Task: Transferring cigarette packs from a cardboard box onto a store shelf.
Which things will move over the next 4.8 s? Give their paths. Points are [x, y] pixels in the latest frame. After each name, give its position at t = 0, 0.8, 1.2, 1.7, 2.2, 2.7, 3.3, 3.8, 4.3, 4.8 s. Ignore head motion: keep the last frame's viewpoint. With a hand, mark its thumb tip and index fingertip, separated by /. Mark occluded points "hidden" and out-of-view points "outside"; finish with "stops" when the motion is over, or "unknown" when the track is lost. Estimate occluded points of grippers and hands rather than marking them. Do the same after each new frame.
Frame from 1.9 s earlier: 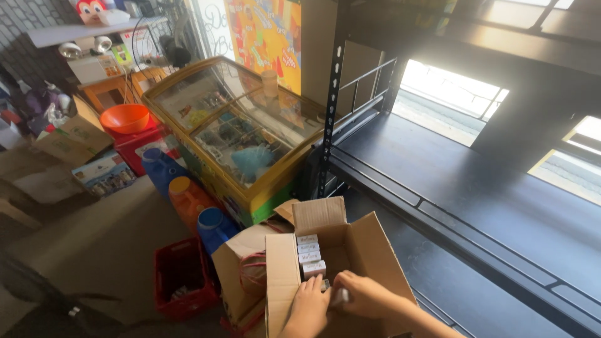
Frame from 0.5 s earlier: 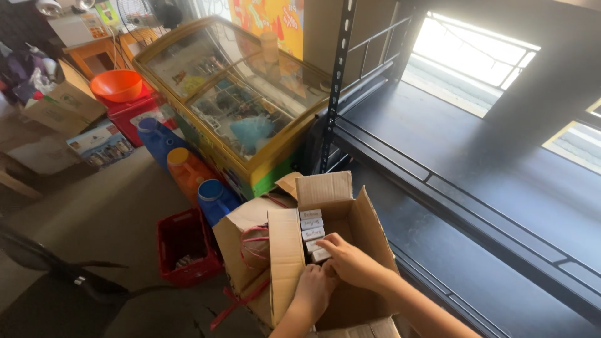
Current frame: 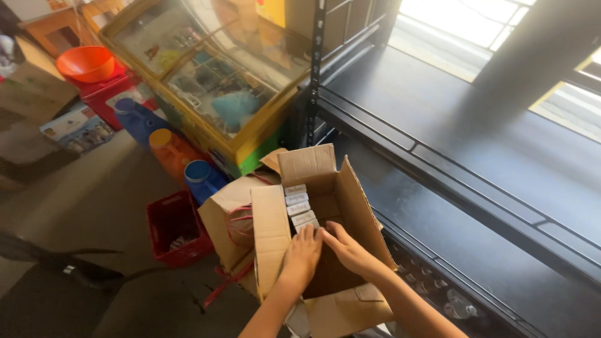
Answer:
green Mighty pack: hidden hidden hidden hidden hidden outside outside outside hidden [580, 232]
green Mighty pack: hidden hidden hidden hidden hidden hidden outside outside outside [429, 210]
left hand: [315, 245]/[321, 228] [307, 235]/[307, 213] [304, 232]/[306, 211] [307, 238]/[311, 205] [458, 215]/[462, 183] outside outside outside outside [425, 210]/[423, 170]
right hand: [327, 233]/[326, 220] [321, 220]/[313, 220] [324, 224]/[316, 222] [336, 256]/[326, 246] [506, 260]/[489, 235] outside outside outside unknown

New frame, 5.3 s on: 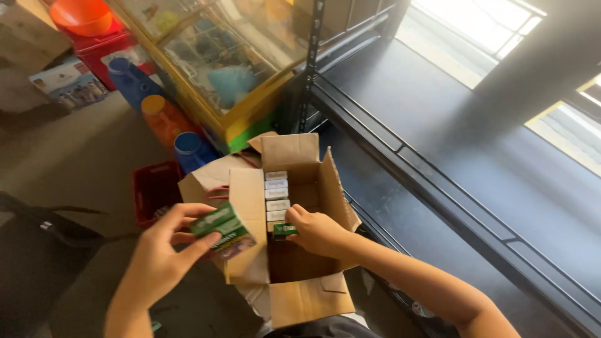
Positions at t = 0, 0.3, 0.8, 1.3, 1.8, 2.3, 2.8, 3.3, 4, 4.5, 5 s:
open cardboard box: [296, 225] [296, 225] [296, 225] [300, 224] [300, 226] [299, 225] [296, 220] [298, 220] [315, 243] stops
green Mighty pack: [224, 233] [260, 235] [291, 258] [293, 242] [293, 244] [291, 244] [287, 237] hidden hidden hidden hidden
left hand: [215, 233]/[211, 210] [252, 240]/[251, 220] [283, 270]/[286, 251] [280, 247]/[290, 232] [283, 249]/[289, 234] [280, 250]/[285, 234] [278, 248]/[295, 238] [278, 246]/[298, 227] [367, 245]/[386, 221] outside outside
right hand: [290, 237]/[292, 220] [288, 242]/[285, 227] [291, 235]/[292, 223] [328, 210]/[333, 188] [330, 214]/[332, 198] [315, 303]/[320, 242] [316, 285]/[324, 275] [311, 288]/[334, 237] [386, 259]/[403, 227] outside outside

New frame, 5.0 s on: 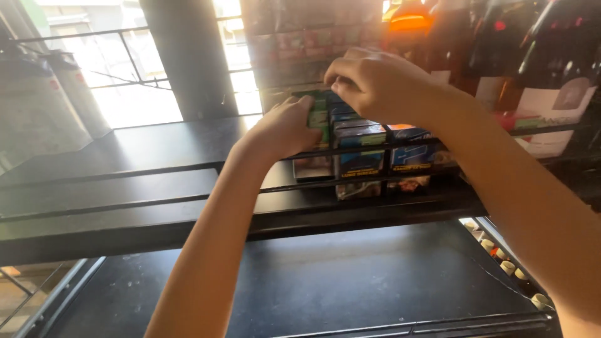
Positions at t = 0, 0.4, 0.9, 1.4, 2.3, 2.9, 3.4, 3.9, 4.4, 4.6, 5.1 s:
green Mighty pack: [313, 141] [316, 142] [283, 115] [287, 109] [8, 191] outside outside outside outside outside outside
green Mighty pack: hidden hidden [325, 179] [326, 176] [211, 104] outside outside outside outside outside outside
left hand: [316, 131]/[310, 103] [319, 128]/[306, 105] [282, 82]/[268, 63] [278, 79]/[268, 59] outside outside outside outside outside outside outside
right hand: [336, 89]/[330, 81] [336, 112]/[315, 103] [323, 167]/[334, 142] [328, 176]/[337, 157] [237, 75]/[244, 77] outside outside outside outside outside outside

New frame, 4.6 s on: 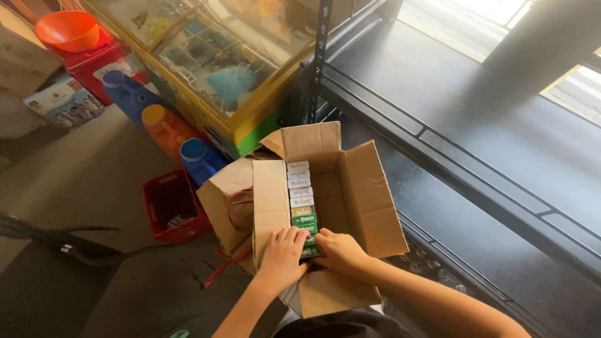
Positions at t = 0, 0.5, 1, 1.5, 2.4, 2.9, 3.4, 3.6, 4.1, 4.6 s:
green Mighty pack: hidden hidden hidden hidden outside outside outside outside outside [433, 120]
left hand: [308, 262]/[309, 239] [303, 263]/[310, 243] [311, 271]/[312, 241] [382, 228]/[392, 208] outside outside outside outside unknown
right hand: [317, 262]/[322, 247] [328, 266]/[330, 262] [336, 268]/[336, 260] [404, 230]/[396, 213] unknown

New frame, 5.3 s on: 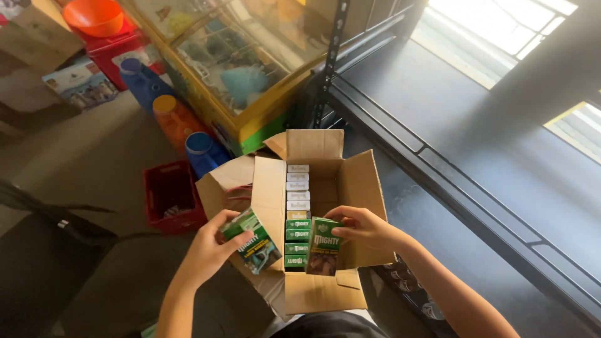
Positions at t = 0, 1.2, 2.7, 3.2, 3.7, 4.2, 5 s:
green Mighty pack: [252, 241] [263, 238] [322, 171] [323, 172] [333, 191] stops
green Mighty pack: [325, 246] [294, 267] hidden hidden [300, 287] stops
left hand: [250, 236]/[246, 227] [251, 226]/[257, 225] [322, 234]/[318, 221] [321, 237]/[316, 226] [333, 230]/[329, 213] [467, 227]/[462, 219] outside
right hand: [333, 230]/[323, 220] [309, 282]/[297, 266] [333, 172]/[333, 165] [331, 182]/[340, 171] [330, 210]/[331, 191] [509, 248]/[500, 227] outside

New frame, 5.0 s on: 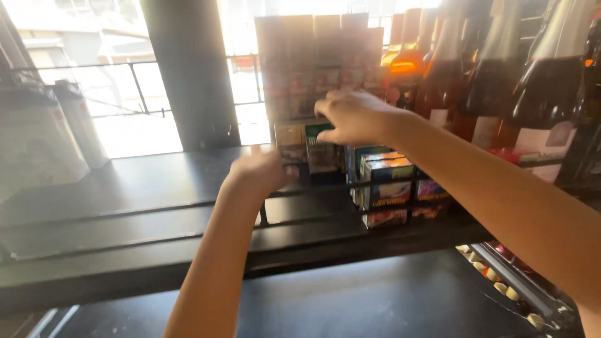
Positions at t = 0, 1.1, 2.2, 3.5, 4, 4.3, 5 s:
green Mighty pack: [322, 148] [293, 123] [275, 124] outside outside outside outside
dark blue cigarette pack: hidden [339, 119] [326, 104] outside outside outside outside
left hand: [293, 167]/[275, 145] [299, 137]/[278, 109] [279, 138]/[260, 92] outside outside outside outside
right hand: [321, 142]/[323, 114] [304, 123]/[298, 106] [349, 87]/[339, 73] outside outside outside outside

